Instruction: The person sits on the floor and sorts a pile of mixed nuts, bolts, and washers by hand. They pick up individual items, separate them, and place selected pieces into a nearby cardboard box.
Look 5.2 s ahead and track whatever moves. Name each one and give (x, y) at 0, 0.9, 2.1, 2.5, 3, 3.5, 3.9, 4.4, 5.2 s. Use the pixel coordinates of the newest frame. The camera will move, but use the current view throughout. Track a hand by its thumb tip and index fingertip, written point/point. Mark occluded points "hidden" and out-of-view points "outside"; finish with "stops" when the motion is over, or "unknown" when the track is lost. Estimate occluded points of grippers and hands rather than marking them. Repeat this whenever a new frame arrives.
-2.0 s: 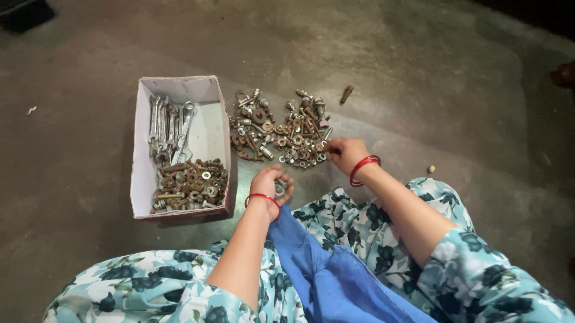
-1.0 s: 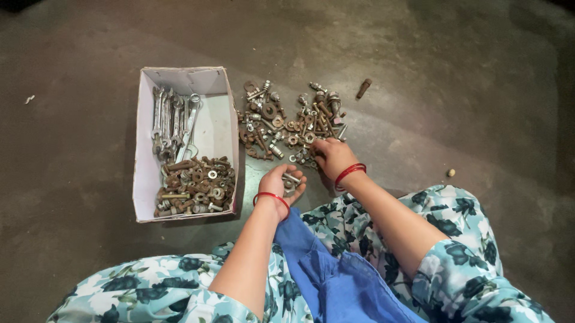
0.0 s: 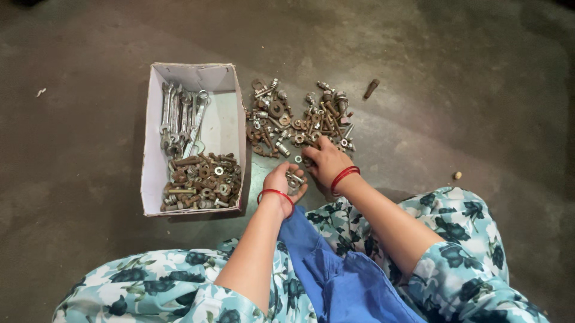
handful of bolts and a large nut: (295, 180) (296, 179) (300, 188) (214, 176) (203, 181) (194, 186) stops
left hand: (287, 164)/(295, 167) (287, 162)/(297, 168) (295, 163)/(298, 153) (185, 156)/(191, 148) (209, 170)/(213, 166) (222, 160)/(226, 149) (287, 154)/(292, 138) (292, 158)/(291, 143) (292, 156)/(292, 144)
right hand: (313, 168)/(305, 153) (317, 162)/(312, 150) (303, 158)/(289, 166) (220, 155)/(209, 160) (220, 180)/(207, 169) (233, 178)/(222, 165) (327, 167)/(314, 154) (344, 136)/(343, 109) (359, 105)/(361, 87)

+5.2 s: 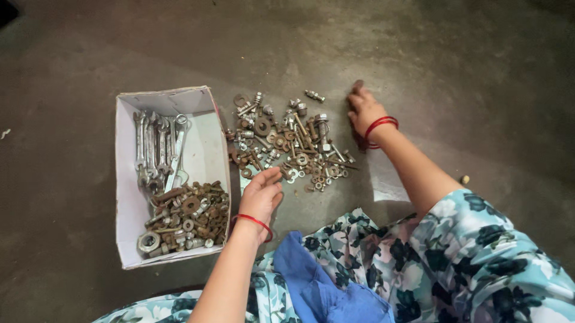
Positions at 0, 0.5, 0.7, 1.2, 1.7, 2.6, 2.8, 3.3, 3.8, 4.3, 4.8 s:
thick rusty bolt: (356, 89) (337, 118) (328, 132) (299, 178) (278, 205) hidden hidden hidden (162, 248) stops
large silver bolt with nut: (323, 131) (323, 131) (320, 144) (317, 152) (315, 159) (265, 196) (200, 210) (198, 222) (196, 232) stops
left hand: (277, 185)/(278, 170) (280, 184)/(280, 168) (279, 185)/(280, 170) (275, 178)/(283, 173) (272, 175)/(281, 176) (259, 186)/(258, 167) (188, 204)/(198, 182) (191, 207)/(192, 193) (291, 203)/(300, 184) (294, 200)/(298, 183) (282, 185)/(294, 185)
right hand: (350, 114)/(350, 95) (330, 119)/(324, 105) (331, 134)/(320, 118) (310, 186)/(296, 163) (317, 172)/(329, 163) (272, 200)/(262, 183) (218, 220)/(206, 202) (206, 226)/(194, 212) (343, 174)/(334, 166) (347, 174)/(341, 169) (332, 178)/(325, 167)

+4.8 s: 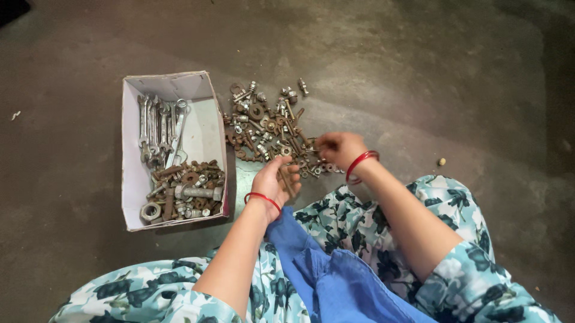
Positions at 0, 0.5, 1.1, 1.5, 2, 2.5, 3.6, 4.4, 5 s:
left hand: (278, 159)/(289, 159) (275, 157)/(284, 159) (273, 156)/(286, 157) (272, 156)/(287, 157) (273, 157)/(284, 162) (276, 160)/(284, 163) (278, 157)/(288, 161) (282, 192)/(280, 184) (221, 156)/(218, 160)
right hand: (324, 155)/(318, 144) (340, 144)/(337, 137) (308, 167)/(299, 158) (301, 162)/(294, 152) (323, 163)/(320, 156) (303, 172)/(298, 167) (300, 163)/(293, 156) (258, 205)/(244, 191) (255, 177)/(244, 163)

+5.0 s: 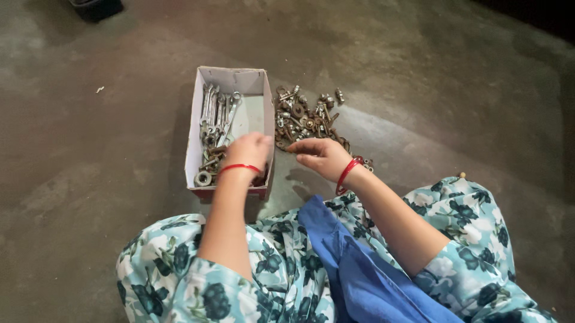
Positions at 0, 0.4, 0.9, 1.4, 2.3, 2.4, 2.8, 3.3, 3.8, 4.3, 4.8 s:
handful of small bolts and nuts: hidden hidden hidden (328, 161) (316, 169) stops
left hand: (270, 142)/(265, 146) (260, 147)/(259, 148) (324, 161)/(329, 157) (310, 157)/(316, 158) (306, 153)/(321, 158) (308, 153)/(320, 161) (308, 153)/(317, 160) (306, 153)/(315, 157) (311, 153)/(320, 161) (317, 160)/(319, 156) (308, 152)/(318, 158)
right hand: (299, 160)/(291, 148) (324, 159)/(315, 150) (355, 168)/(348, 163) (335, 167)/(332, 159) (336, 162)/(325, 154) (340, 156)/(333, 142) (340, 159)/(333, 150) (344, 155)/(341, 144) (347, 152)/(348, 147) (344, 154)/(343, 148) (355, 149)/(350, 144)

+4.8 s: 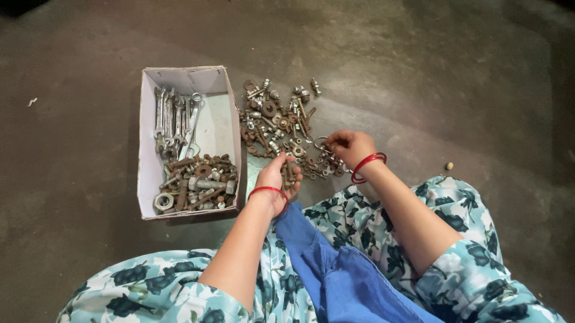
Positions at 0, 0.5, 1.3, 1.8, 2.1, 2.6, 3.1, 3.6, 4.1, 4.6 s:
left hand: (280, 154)/(293, 160) (281, 155)/(292, 160) (293, 160)/(293, 159) (282, 157)/(296, 161) (283, 156)/(293, 160) (284, 156)/(293, 161) (285, 156)/(294, 161) (293, 162)/(295, 160) (285, 157)/(296, 162) (284, 155)/(296, 163)
right hand: (332, 147)/(327, 141) (324, 155)/(322, 146) (329, 153)/(332, 142) (311, 163)/(306, 158) (345, 152)/(339, 145) (330, 163)/(332, 154) (315, 166)/(309, 163) (336, 166)/(335, 159) (311, 164)/(303, 159) (337, 161)/(339, 149)

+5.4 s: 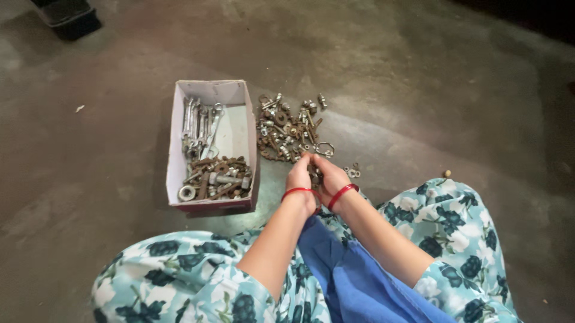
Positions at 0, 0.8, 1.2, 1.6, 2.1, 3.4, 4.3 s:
handful of small bolts and nuts: (314, 174) (256, 176) (223, 177) stops
pile of mixed nuts, bolts and washers: (292, 129) (292, 129) (292, 129) (292, 129) (300, 131) (316, 154) (315, 152)
left hand: (304, 154)/(314, 156) (207, 129)/(217, 134) (295, 144)/(302, 144) (307, 160)/(310, 158) (294, 160)/(287, 154) (296, 152)/(294, 151) (290, 167)/(292, 165)
right hand: (317, 156)/(305, 155) (226, 149)/(215, 151) (300, 159)/(294, 156) (346, 174)/(343, 164) (293, 137)/(287, 118) (311, 139)/(305, 126) (307, 191)/(302, 183)

